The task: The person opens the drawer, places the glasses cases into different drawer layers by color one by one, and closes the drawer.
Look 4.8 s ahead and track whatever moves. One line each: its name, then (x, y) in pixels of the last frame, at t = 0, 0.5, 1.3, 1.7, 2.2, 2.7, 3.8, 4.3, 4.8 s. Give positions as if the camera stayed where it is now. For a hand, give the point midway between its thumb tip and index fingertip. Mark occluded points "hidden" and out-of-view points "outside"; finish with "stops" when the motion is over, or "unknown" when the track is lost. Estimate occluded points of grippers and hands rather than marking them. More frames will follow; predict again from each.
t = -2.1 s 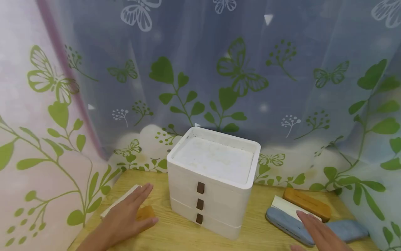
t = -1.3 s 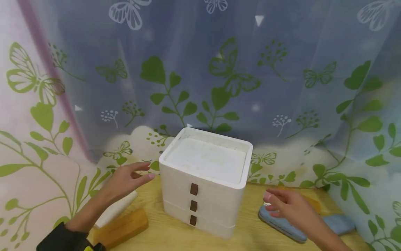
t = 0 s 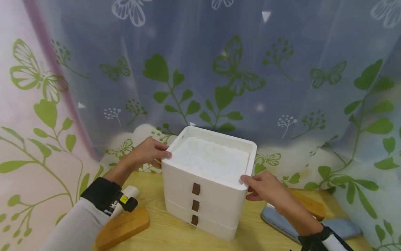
white three-drawer storage box: (207, 181) (208, 180) (211, 179) (213, 179) (215, 179) (217, 179) stops
white drawer with brown pull tab: (199, 189) (199, 189) (206, 188) (209, 188) (213, 188) (216, 188) stops
left hand: (174, 151) (173, 151) (176, 154) (177, 154) (178, 155) stops
right hand: (240, 179) (241, 178) (247, 172) (250, 170) (252, 168) (253, 166) (255, 165) (259, 175) (240, 197)

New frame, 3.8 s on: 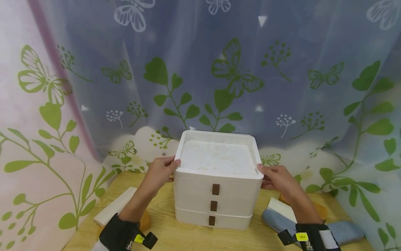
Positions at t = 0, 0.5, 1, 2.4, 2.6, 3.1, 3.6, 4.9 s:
white drawer with brown pull tab: (217, 189) (217, 189) (217, 189) (216, 189) (217, 189) (217, 190) (216, 191) (216, 197)
right hand: (254, 166) (259, 176) (240, 198) (208, 189) (208, 190) (209, 193) (209, 194) (209, 201)

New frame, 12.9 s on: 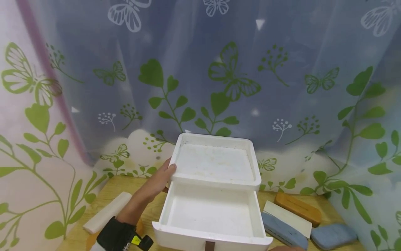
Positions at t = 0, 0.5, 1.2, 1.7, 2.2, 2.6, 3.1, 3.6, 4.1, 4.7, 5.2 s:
blue glasses case: (283, 231) (283, 231) (283, 231) (283, 231) (282, 230) (282, 229) (282, 230) (282, 229) (287, 218) (295, 201) (295, 191)

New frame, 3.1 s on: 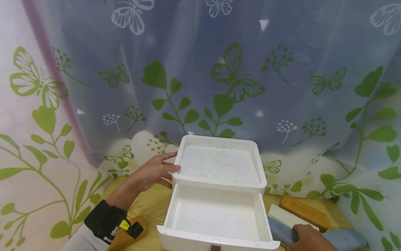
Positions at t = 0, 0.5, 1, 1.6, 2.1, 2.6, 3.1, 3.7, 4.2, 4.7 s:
blue glasses case: (287, 234) (287, 234) (292, 223) (301, 205) (302, 195) (291, 188) (272, 187) (244, 191) (229, 200) (222, 210)
right hand: (286, 237) (286, 235) (291, 224) (300, 201) (302, 191) (292, 185) (273, 186) (246, 189) (231, 198) (225, 210)

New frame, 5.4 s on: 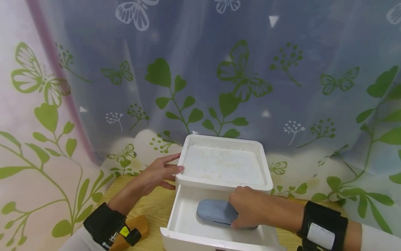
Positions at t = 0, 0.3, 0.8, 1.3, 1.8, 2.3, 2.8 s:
right hand: (233, 215) (230, 212) (226, 205) (232, 208) (257, 204) (279, 203) (302, 211)

